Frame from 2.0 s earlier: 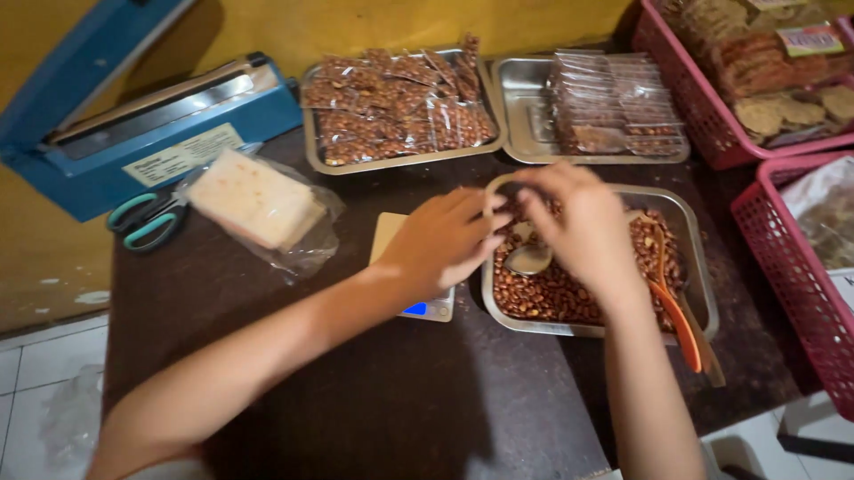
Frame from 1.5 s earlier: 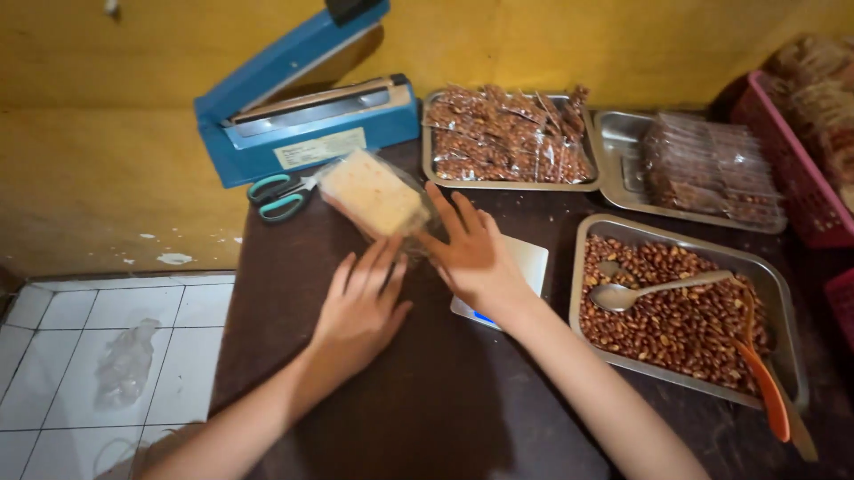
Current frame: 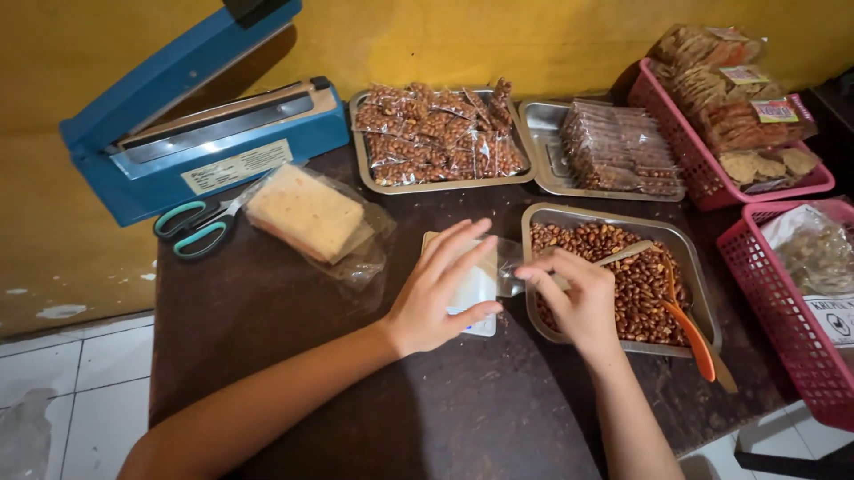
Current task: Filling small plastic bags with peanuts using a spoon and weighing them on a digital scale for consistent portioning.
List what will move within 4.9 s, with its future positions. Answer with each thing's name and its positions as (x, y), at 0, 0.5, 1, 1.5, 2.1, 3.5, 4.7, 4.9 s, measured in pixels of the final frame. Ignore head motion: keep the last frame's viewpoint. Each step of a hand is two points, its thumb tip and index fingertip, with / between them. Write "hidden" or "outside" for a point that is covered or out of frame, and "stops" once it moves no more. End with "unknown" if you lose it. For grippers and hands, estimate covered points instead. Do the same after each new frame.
metal spoon: (607, 260) (607, 260) (607, 260) (607, 260) (607, 260) (652, 246) (624, 255) (592, 255)
left hand: (505, 307)/(498, 238) (470, 269)/(475, 252) (464, 265)/(467, 257) (458, 263)/(461, 254) (464, 263)/(468, 252) (477, 282)/(488, 265) stops
right hand: (513, 276)/(520, 277) (525, 260)/(520, 258) (529, 254)/(541, 255) (515, 268)/(544, 244) (513, 280)/(507, 262) (722, 214)/(730, 222) (693, 222)/(690, 227) (653, 225)/(646, 227)

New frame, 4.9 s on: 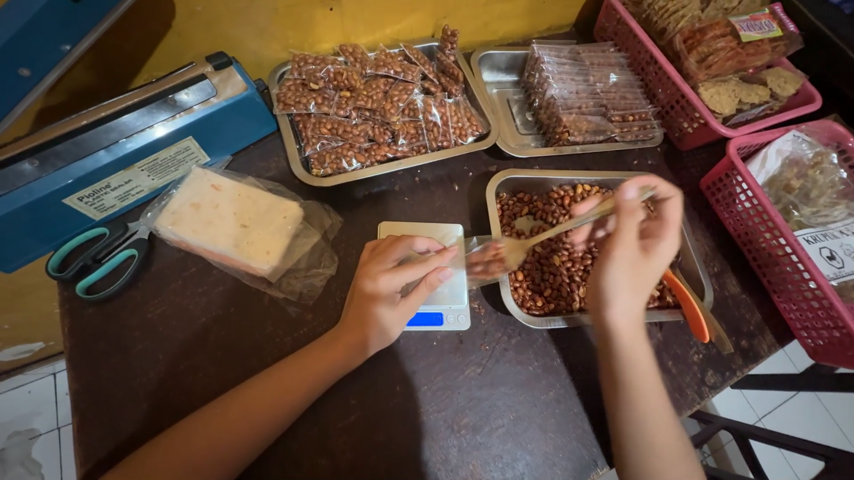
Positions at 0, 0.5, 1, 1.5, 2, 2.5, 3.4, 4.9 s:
small clear plastic bag: (454, 261) (409, 228) (445, 249) (448, 255) (443, 252) (435, 263) stops
metal spoon: (566, 225) (633, 206) (606, 185) (592, 213) (559, 220) (611, 215) (595, 224) (526, 236)
left hand: (445, 272)/(454, 253) (389, 231)/(404, 216) (424, 252)/(437, 233) (438, 260)/(447, 245) (435, 261)/(442, 244) (431, 257)/(431, 233) (419, 249)/(426, 239) (437, 259)/(442, 249)
right hand: (632, 183)/(623, 187) (739, 189)/(740, 191) (650, 171)/(646, 175) (652, 178)/(648, 175) (620, 181)/(607, 185) (716, 189)/(698, 184) (663, 173)/(647, 174) (590, 194)/(581, 183)

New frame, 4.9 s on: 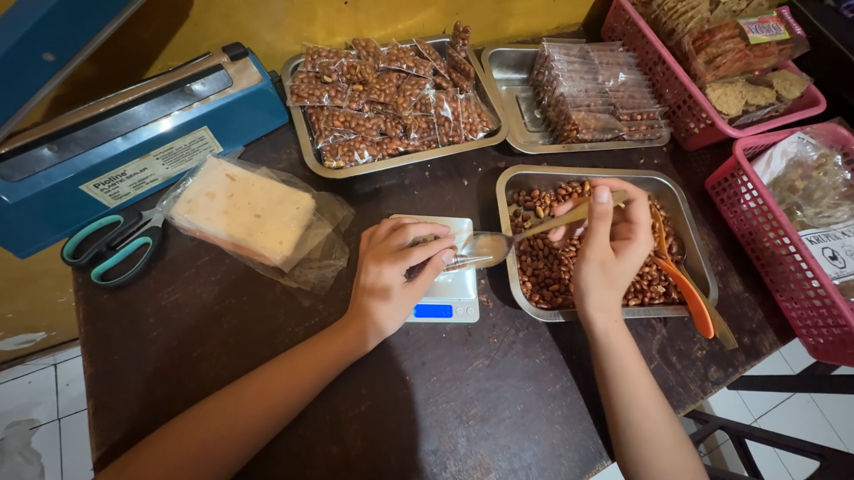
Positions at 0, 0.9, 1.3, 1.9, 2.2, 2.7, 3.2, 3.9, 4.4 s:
small clear plastic bag: (451, 256) (448, 254) (447, 256) (447, 254) (446, 254) (494, 258) (458, 267) (460, 254) (465, 265)
metal spoon: (542, 228) (594, 214) (637, 217) (600, 240) stops
left hand: (451, 251)/(457, 241) (450, 252)/(455, 244) (442, 250)/(451, 241) (429, 242)/(439, 225) (425, 239)/(438, 226) (428, 239)/(434, 215) (451, 262)/(458, 239) (432, 243)/(443, 232) (440, 252)/(448, 238)
right hand: (604, 189)/(594, 178) (670, 178)/(655, 176) (710, 170)/(693, 177) (627, 187)/(638, 186) (479, 257)/(500, 259) (500, 239)/(497, 232) (487, 258)/(482, 253) (491, 248)/(494, 222) (504, 248)/(482, 241)

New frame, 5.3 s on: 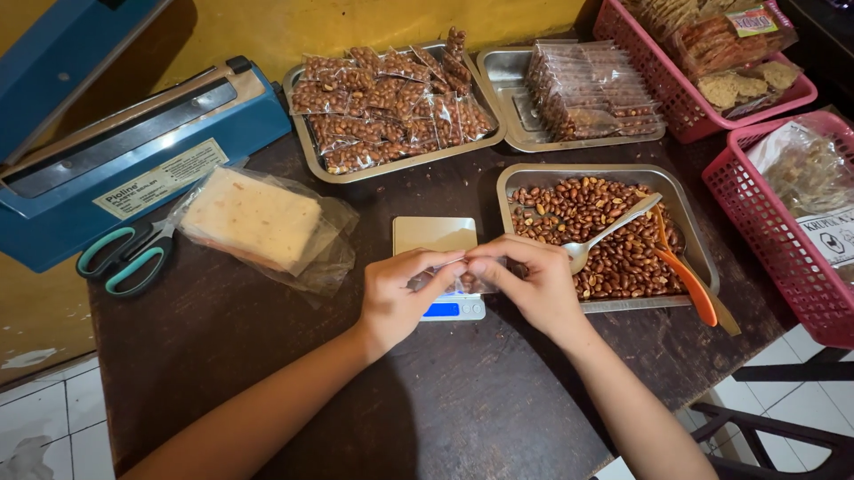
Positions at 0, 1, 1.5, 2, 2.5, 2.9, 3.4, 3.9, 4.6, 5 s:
small clear plastic bag: (464, 279) (473, 290) (484, 277) (488, 273) (504, 235) (450, 245) (464, 255) stops
left hand: (460, 264)/(462, 249) (458, 267)/(465, 260) (455, 265)/(464, 246) (454, 271)/(470, 249) (455, 274)/(473, 254) (457, 276)/(446, 223) (456, 261)/(458, 232) stops
right hand: (470, 262)/(465, 258) (467, 271)/(473, 265) (483, 250)/(482, 247) (502, 231)/(491, 241) (526, 217)/(518, 206) (469, 268)/(452, 240) (481, 246)/(479, 236) (462, 260)/(470, 233) (462, 270)/(468, 240) (464, 266)/(468, 251)

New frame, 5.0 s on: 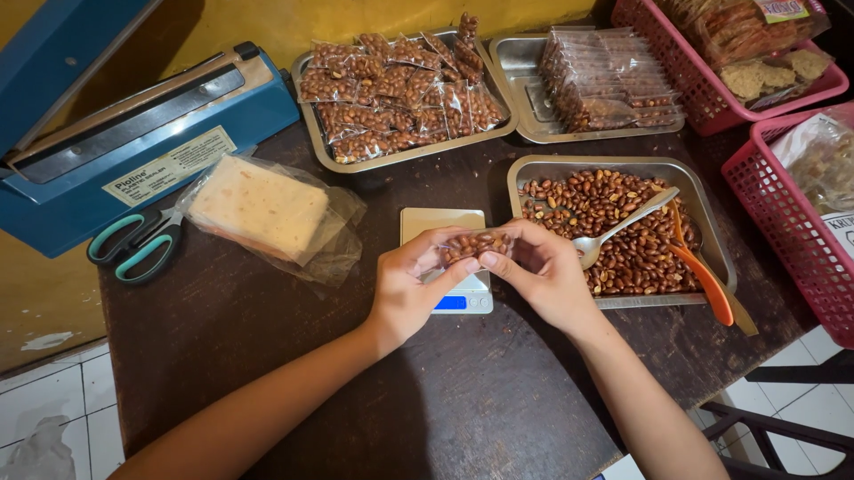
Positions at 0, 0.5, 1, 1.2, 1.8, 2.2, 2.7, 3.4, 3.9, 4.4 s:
small clear plastic bag: (475, 247) (474, 248) (482, 241) (478, 243) (471, 247) (467, 258) (461, 262) (469, 250) (468, 252) (474, 256)
left hand: (472, 262)/(470, 228) (468, 260)/(467, 231) (477, 262)/(470, 222) (473, 262)/(465, 222) (469, 254)/(460, 220) (461, 242)/(456, 232) (463, 240)/(461, 242) (448, 232)/(465, 208) (445, 230)/(447, 206) (459, 247)/(461, 235)
right hand: (476, 259)/(480, 244) (476, 260)/(481, 242) (483, 265)/(494, 240) (476, 268)/(486, 243) (487, 246)/(492, 227) (485, 242)/(488, 237) (473, 249)/(473, 244) (493, 230)/(494, 228) (492, 225)/(488, 220) (488, 236)/(483, 233)

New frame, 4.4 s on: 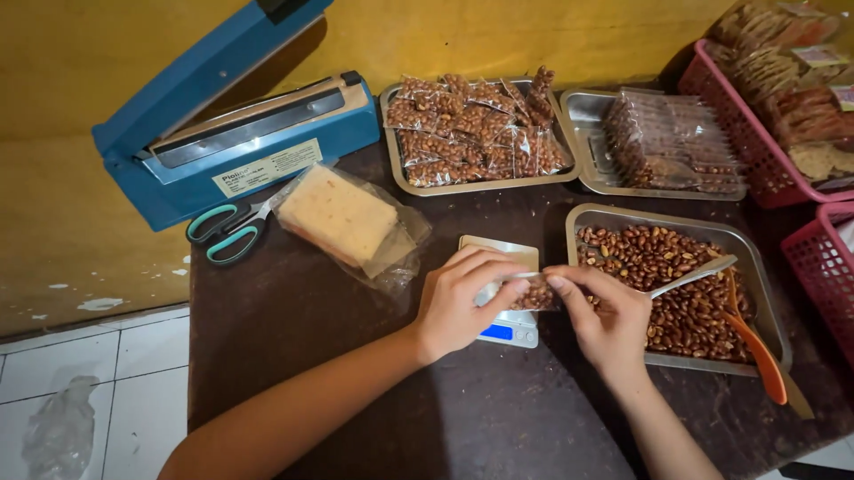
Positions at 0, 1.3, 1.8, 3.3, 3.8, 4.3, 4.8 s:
small clear plastic bag: (532, 292) (532, 293) (526, 294) (508, 288) (509, 287) (524, 286) (531, 283)
left hand: (523, 281)/(526, 271) (500, 270)/(498, 270) (499, 261)/(490, 265) (485, 241)/(492, 248) (485, 243)/(492, 248) (527, 299)/(526, 266) (525, 290)/(524, 265)
right hand: (548, 275)/(544, 271) (556, 264)/(559, 262) (549, 276)/(556, 256) (535, 293)/(545, 271) (527, 301)/(539, 261) (537, 293)/(545, 278) (533, 299)/(542, 271)

